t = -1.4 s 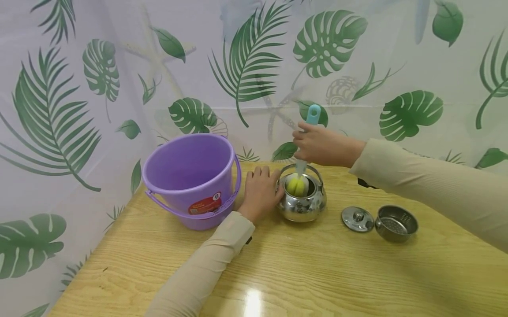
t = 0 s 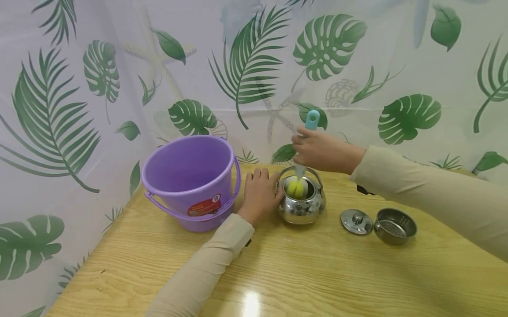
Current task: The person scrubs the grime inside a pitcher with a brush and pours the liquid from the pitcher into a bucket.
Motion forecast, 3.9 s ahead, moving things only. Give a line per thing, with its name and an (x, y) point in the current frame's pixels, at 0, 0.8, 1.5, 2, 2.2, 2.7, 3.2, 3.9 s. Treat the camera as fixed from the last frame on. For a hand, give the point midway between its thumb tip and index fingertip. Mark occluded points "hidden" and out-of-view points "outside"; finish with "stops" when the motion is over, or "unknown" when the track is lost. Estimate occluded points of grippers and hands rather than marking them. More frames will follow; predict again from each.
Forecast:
yellow sponge brush with teal handle: (302, 161) (304, 165) (306, 161) (312, 161) (308, 162) (303, 158) (310, 160) (304, 162)

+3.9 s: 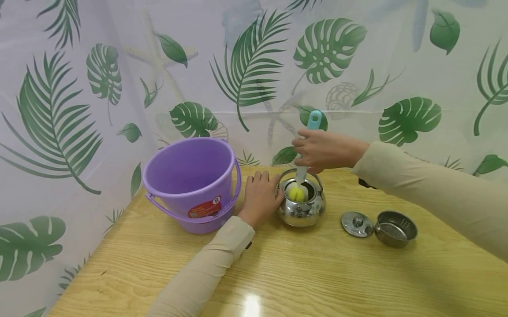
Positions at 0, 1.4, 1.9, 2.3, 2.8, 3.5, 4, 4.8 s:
right hand: (309, 165) (313, 165) (309, 166) (309, 164) (312, 154) (313, 167) (309, 164) (321, 166)

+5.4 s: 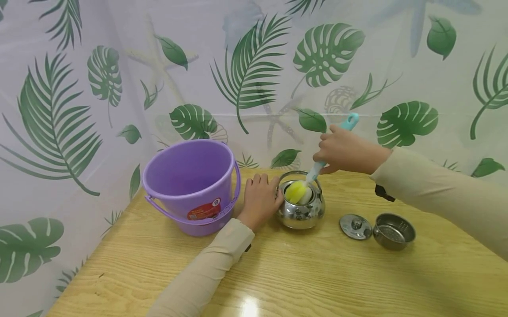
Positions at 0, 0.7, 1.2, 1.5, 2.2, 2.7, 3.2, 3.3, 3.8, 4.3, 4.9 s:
yellow sponge brush with teal handle: (318, 166) (335, 163) (353, 169) (362, 174) (365, 179) (361, 179) (360, 179) (361, 179) (372, 178) (396, 178) (420, 193)
right hand: (325, 167) (345, 162) (357, 166) (367, 173) (370, 177) (365, 177) (365, 178) (365, 178) (374, 178) (397, 180) (418, 194)

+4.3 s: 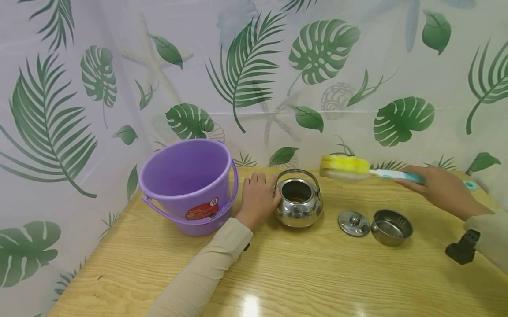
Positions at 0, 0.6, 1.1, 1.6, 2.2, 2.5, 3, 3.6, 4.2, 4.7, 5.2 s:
yellow sponge brush with teal handle: (393, 174) (417, 189) (425, 197) (426, 200) (426, 206) stops
right hand: (393, 177) (415, 190) (422, 195) (421, 199) (421, 206) (422, 206) (421, 207) (419, 205) (423, 197) (405, 182) (363, 179)

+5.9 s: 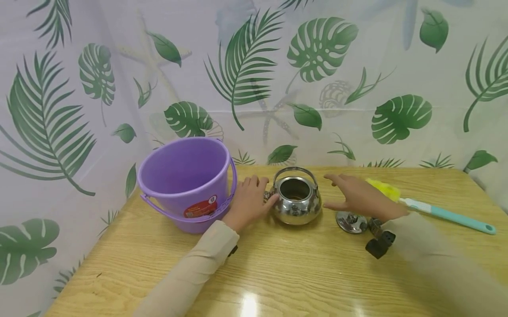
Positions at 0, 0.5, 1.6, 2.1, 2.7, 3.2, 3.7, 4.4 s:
left hand: (279, 186) (282, 190) (287, 195) (287, 196) (287, 197) (287, 197) (287, 198) (286, 193)
right hand: (326, 188) (317, 194) (310, 195) (309, 196) (308, 197) (307, 198) (307, 198) (308, 192)

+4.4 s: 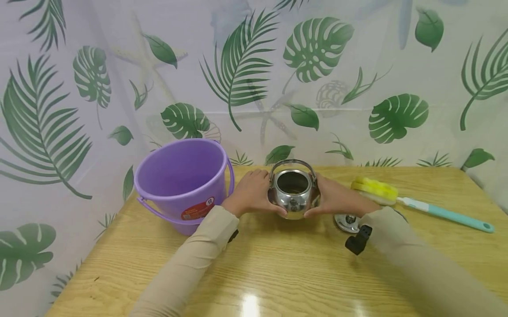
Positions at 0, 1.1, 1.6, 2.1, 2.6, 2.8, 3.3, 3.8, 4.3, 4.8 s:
stainless steel pitcher: (293, 194) (285, 158) (254, 132) (218, 128) (191, 131) (185, 133) (176, 128) stops
left hand: (284, 193) (273, 168) (245, 147) (214, 139) (191, 146) (186, 149) (176, 144) stops
right hand: (306, 193) (303, 161) (275, 136) (242, 129) (220, 132) (214, 134) (208, 132) (205, 132) (204, 137) (203, 138)

